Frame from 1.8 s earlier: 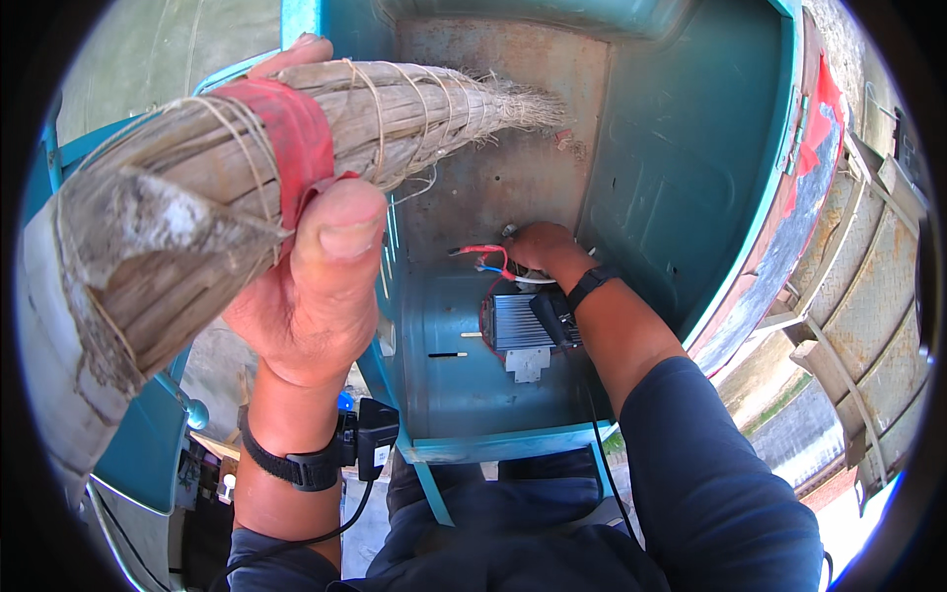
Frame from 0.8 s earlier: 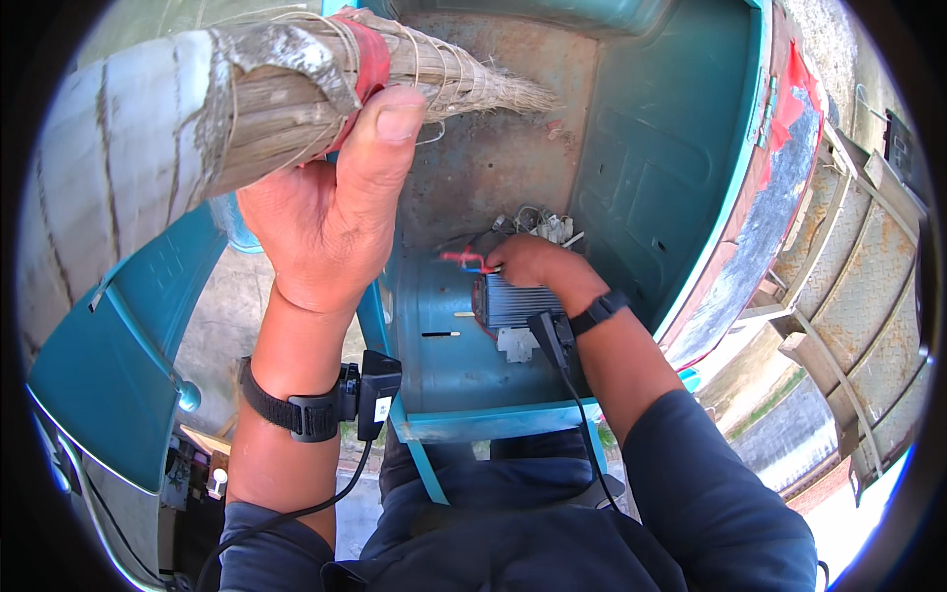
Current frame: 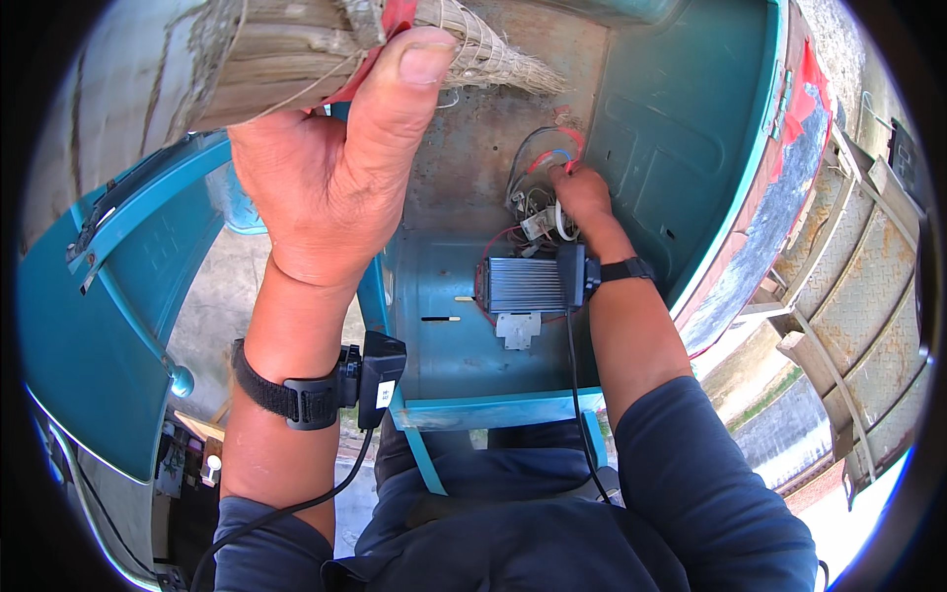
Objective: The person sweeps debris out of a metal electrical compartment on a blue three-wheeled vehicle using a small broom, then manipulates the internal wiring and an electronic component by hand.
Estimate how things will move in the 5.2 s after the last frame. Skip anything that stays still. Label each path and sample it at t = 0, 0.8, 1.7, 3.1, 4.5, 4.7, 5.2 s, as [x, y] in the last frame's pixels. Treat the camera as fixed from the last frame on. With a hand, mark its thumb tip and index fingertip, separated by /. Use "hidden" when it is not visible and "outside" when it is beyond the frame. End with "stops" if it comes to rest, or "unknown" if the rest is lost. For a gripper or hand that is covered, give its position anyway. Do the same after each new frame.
straw hand broom with red band: [311, 52] [322, 21] [343, 40] stops
wire bundle with white connectors: [545, 210] [537, 216] [580, 235] [503, 239] [511, 234] stops
left hand: [385, 57]/outside [416, 34]/outside [567, 240]/[576, 217] [553, 224]/[539, 216] [548, 219]/[551, 224] [554, 224]/[558, 230] [555, 219]/[550, 216]
right hand: [554, 172]/[563, 176] [541, 195]/[560, 178] [648, 268]/[725, 238] [658, 297]/[729, 255] [660, 300]/[730, 255] unknown

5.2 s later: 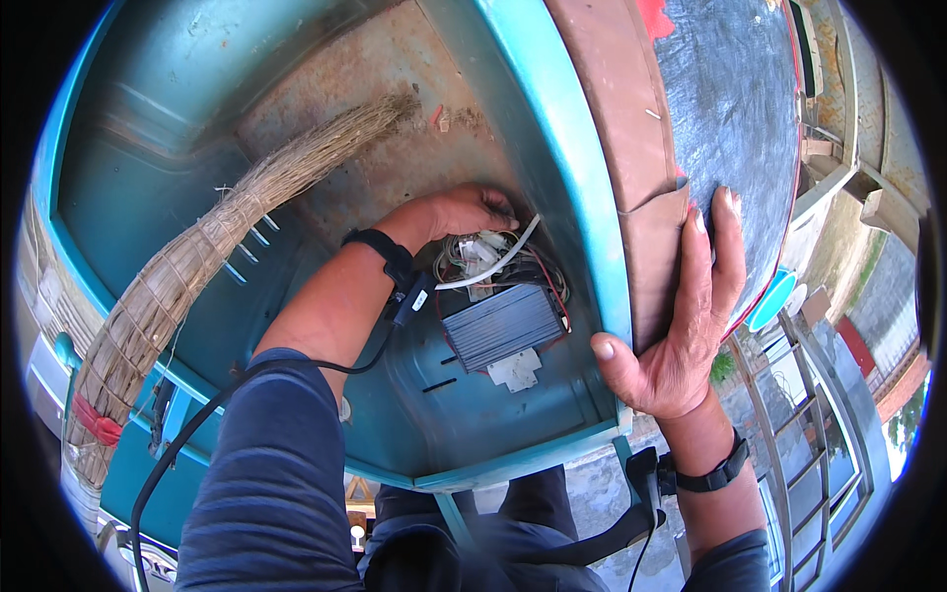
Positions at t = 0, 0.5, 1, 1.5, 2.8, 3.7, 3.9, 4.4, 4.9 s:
wire bundle with white connectors: [479, 258] [478, 263] [494, 261] [481, 261] [493, 263] [503, 263] [491, 252] stops
left hand: [515, 225]/[514, 221] [501, 223]/[492, 229] [511, 236]/[523, 230] [528, 237]/[530, 236] [532, 241]/[534, 238] [513, 220]/[528, 212] [501, 193]/[512, 184] [462, 152]/[450, 117] [464, 139]/[471, 130]

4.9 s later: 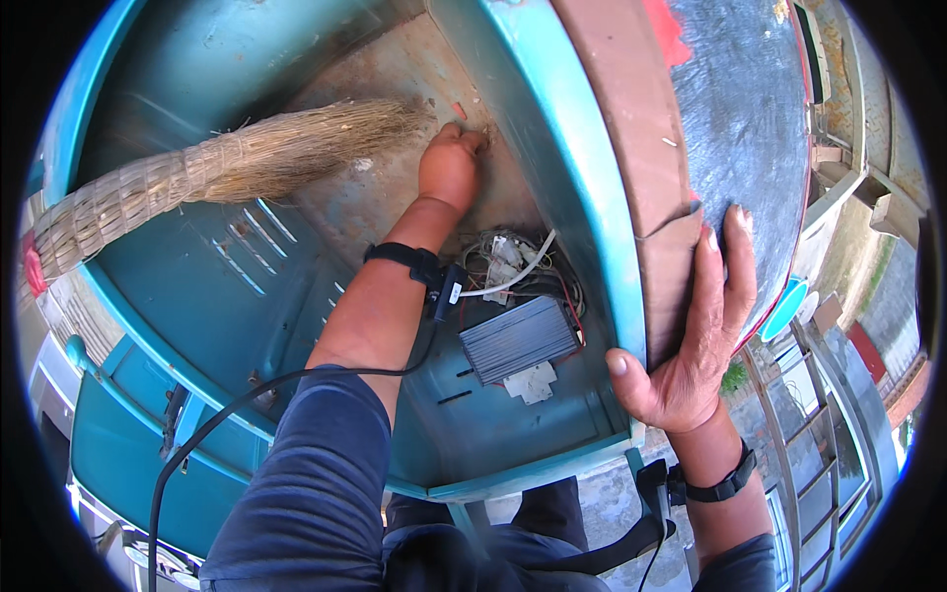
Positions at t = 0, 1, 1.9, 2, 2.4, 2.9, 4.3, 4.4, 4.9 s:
left hand: [476, 153]/[482, 144] [121, 385]/[120, 370] [419, 336]/[410, 302] [425, 313]/[417, 283] [445, 211]/[445, 189] unknown

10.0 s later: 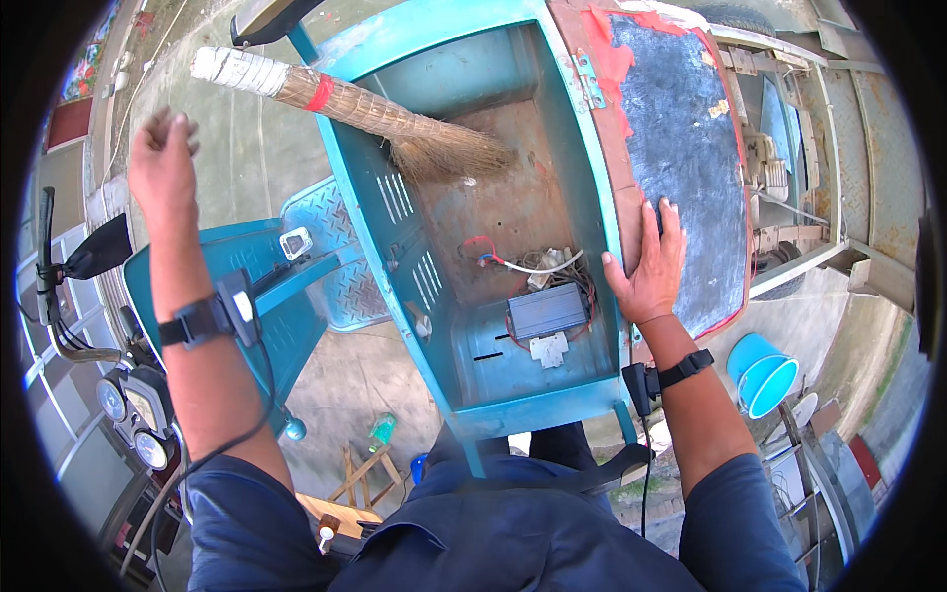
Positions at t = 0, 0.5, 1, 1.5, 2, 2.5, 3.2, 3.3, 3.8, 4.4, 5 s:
wire bundle with white connectors: [545, 266] [545, 266] [545, 266] [545, 266] [545, 266] [540, 294] [537, 290] [537, 288] [539, 276] [555, 280] [535, 259]
left hand: [171, 113]/[161, 111] [275, 203]/[262, 192] [324, 192]/[312, 167] [516, 373]/[511, 353] [531, 239]/[528, 230] [571, 277]/[576, 269] [565, 271]/[565, 276] [562, 270]/[566, 272] [566, 267]/[572, 260] [571, 271]/[567, 251] [577, 283]/[574, 277]

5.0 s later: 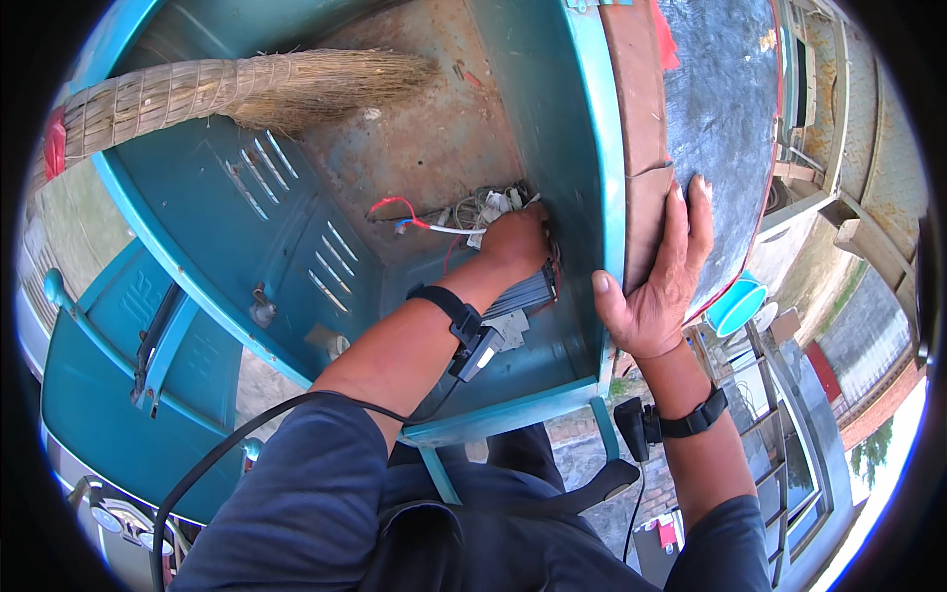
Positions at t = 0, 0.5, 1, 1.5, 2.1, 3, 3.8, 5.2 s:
wire bundle with white connectors: [485, 213] [479, 216] [486, 216] [500, 228] [500, 228] [500, 228] [507, 217] [496, 217]
left hand: [541, 235]/[537, 224] [543, 216]/[533, 211] [558, 247]/[553, 242] [539, 276]/[539, 268] [554, 323]/[565, 305] [528, 305]/[534, 292] [486, 224]/[486, 206] [499, 240]/[469, 203]
right hand: [589, 273]/[678, 185] [587, 274]/[677, 185] [588, 269]/[671, 185] [587, 257]/[665, 176] [585, 248]/[663, 172] unknown

